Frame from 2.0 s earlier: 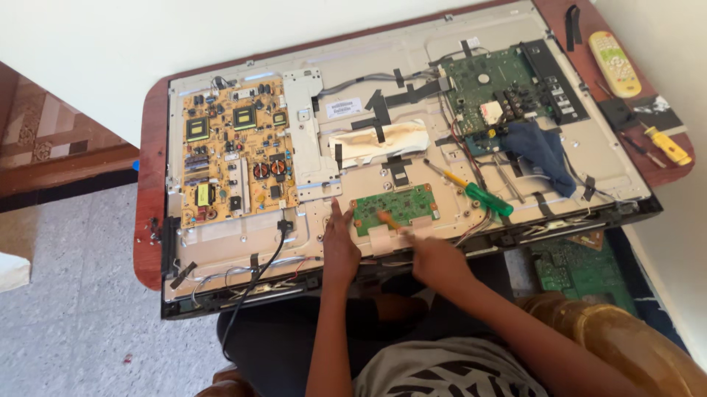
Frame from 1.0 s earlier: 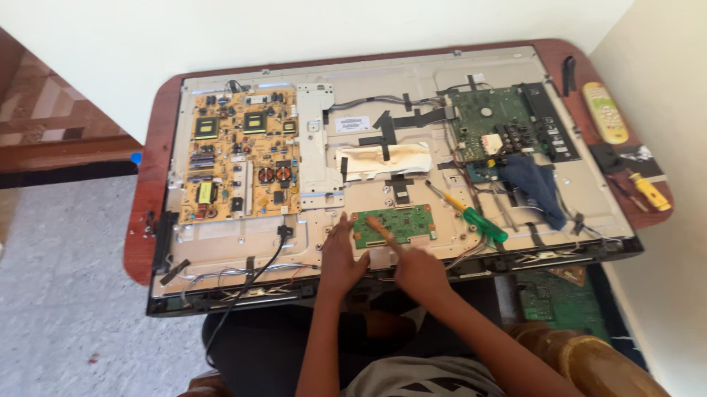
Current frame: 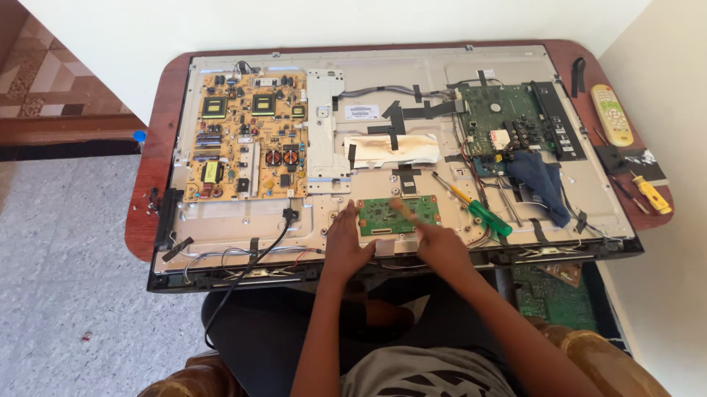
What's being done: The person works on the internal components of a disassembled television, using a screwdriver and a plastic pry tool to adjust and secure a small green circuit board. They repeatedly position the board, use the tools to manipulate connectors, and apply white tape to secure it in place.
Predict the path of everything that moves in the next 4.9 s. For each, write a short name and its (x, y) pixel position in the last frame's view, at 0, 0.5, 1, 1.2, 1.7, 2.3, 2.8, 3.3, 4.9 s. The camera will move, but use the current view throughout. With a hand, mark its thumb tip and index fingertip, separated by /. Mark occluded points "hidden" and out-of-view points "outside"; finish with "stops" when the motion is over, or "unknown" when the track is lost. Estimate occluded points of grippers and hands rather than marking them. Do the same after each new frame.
orange toothbrush: (414, 219) (425, 226) (415, 237) (430, 236) (408, 242) (409, 228) (506, 294) (504, 364) (450, 242)
left hand: (376, 243)/(351, 201) (374, 242)/(352, 202) (367, 243)/(350, 206) (364, 242)/(346, 203) (360, 242)/(346, 204) (363, 243)/(351, 206) (338, 341)/(340, 330) outside unknown
right hand: (419, 248)/(410, 234) (431, 256)/(419, 231) (438, 256)/(428, 236) (444, 254)/(435, 230) (433, 262)/(417, 237) (417, 264)/(415, 233) (493, 319)/(503, 307) outside (465, 269)/(455, 238)

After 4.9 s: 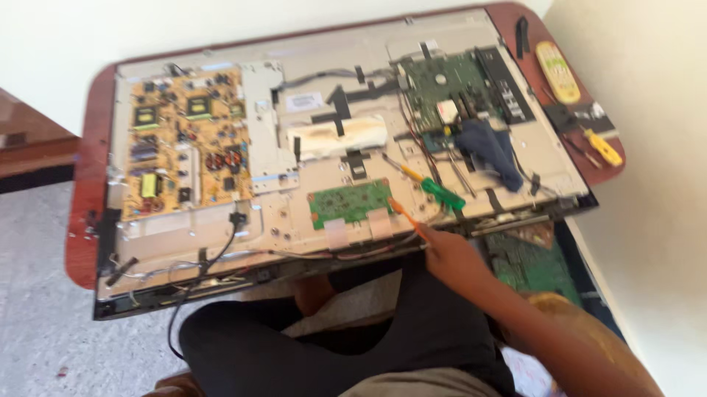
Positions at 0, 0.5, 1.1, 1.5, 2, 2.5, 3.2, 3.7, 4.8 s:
orange toothbrush: (413, 223) (396, 207) (398, 216) (400, 246) (398, 252) (389, 222) (381, 216) (368, 198) (325, 215)
white flat ribbon cable: (336, 232) (336, 232) (336, 232) (336, 232) (337, 242) (341, 256) (334, 236) stops
right hand: (431, 247)/(418, 218) (409, 238)/(403, 210) (416, 259)/(405, 221) (419, 283)/(408, 240) (420, 297)/(407, 248) (399, 268)/(397, 234) (391, 242)/(387, 215) (381, 224)/(369, 201) (345, 237)/(334, 211)

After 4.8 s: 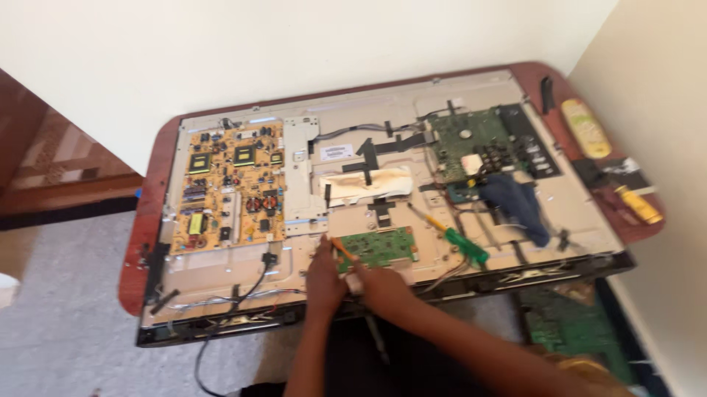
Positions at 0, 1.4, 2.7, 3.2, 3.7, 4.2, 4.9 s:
orange toothbrush: (350, 257) (351, 271) (380, 274) (381, 270) (384, 280) (378, 272) (388, 278)
white flat ribbon cable: (353, 283) (353, 283) (356, 284) (359, 288) (362, 299) (359, 281) (359, 281)
left hand: (345, 271)/(324, 235) (348, 282)/(323, 247) (372, 276)/(346, 239) (375, 275)/(350, 237) (371, 276)/(348, 239) (360, 277)/(347, 242) (356, 280)/(341, 243)
right hand: (369, 281)/(360, 253) (375, 306)/(363, 272) (400, 319)/(388, 279) (400, 305)/(387, 265) (396, 314)/(391, 272) (402, 319)/(391, 275) (402, 316)/(389, 276)

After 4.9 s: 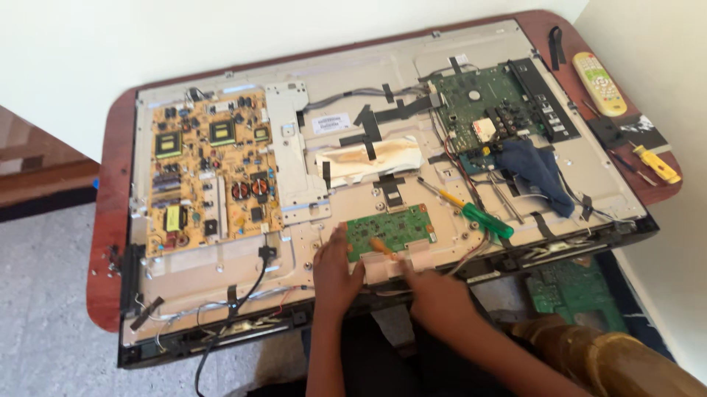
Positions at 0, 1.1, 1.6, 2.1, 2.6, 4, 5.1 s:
orange toothbrush: (393, 258) (368, 265) (378, 229) (376, 225) (371, 222) (429, 233) (430, 247)
left hand: (360, 263)/(341, 224) (344, 263)/(331, 227) (347, 288)/(337, 279) (368, 354)/(354, 369) outside (351, 283)/(327, 229) (351, 278)/(327, 228)
right hand: (411, 297)/(394, 256) (393, 289)/(383, 259) (399, 262)/(384, 234) (401, 262)/(382, 225) (399, 258)/(380, 221) (451, 288)/(441, 245) (445, 295)/(436, 245)

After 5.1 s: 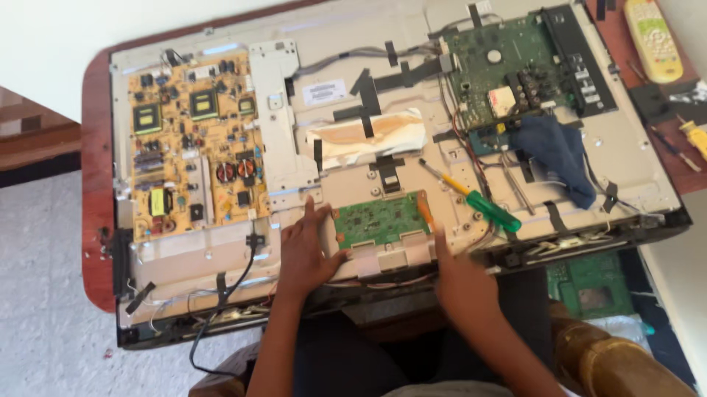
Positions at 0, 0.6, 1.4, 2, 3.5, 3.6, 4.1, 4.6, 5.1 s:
orange toothbrush: (432, 225) (443, 247) (446, 245) (424, 223) (366, 229) (363, 214) (365, 214) (380, 204) (382, 204)
left hand: (348, 256)/(323, 206) (354, 261)/(328, 209) (354, 266)/(335, 221) (357, 248)/(340, 211) (353, 246)/(333, 200) stops
right hand: (445, 275)/(438, 224) (461, 289)/(453, 252) (453, 283)/(452, 241) (431, 239)/(425, 213) (381, 250)/(363, 212) (382, 245)/(361, 209) (387, 238)/(354, 209) (396, 236)/(371, 218) (399, 243)/(376, 212)

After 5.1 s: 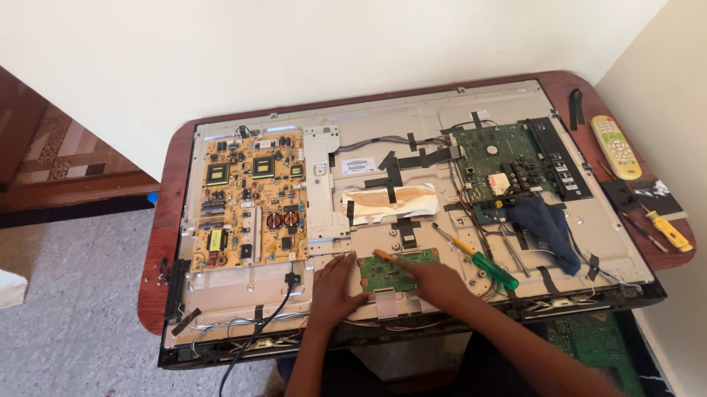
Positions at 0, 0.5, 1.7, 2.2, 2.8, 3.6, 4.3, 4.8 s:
orange toothbrush: (397, 262) (409, 270) (456, 290) (430, 294) (439, 292) (442, 301) (398, 301) (408, 300)
white flat ribbon cable: (428, 296) (428, 296) (430, 301) (430, 308) (433, 311) (428, 308) (412, 305) (420, 304)
left hand: (371, 299)/(352, 253) (371, 298)/(351, 253) (432, 335)/(418, 300) (425, 333)/(426, 320) (427, 332)/(428, 319) (432, 333)/(434, 318) (435, 333)/(435, 324) (434, 330)/(433, 317)
right hand: (410, 300)/(390, 269) (435, 294)/(406, 269) (483, 299)/(471, 285) (460, 300)/(449, 288) (467, 301)/(458, 290) (481, 310)/(464, 297) (426, 307)/(422, 300) (432, 309)/(426, 296)

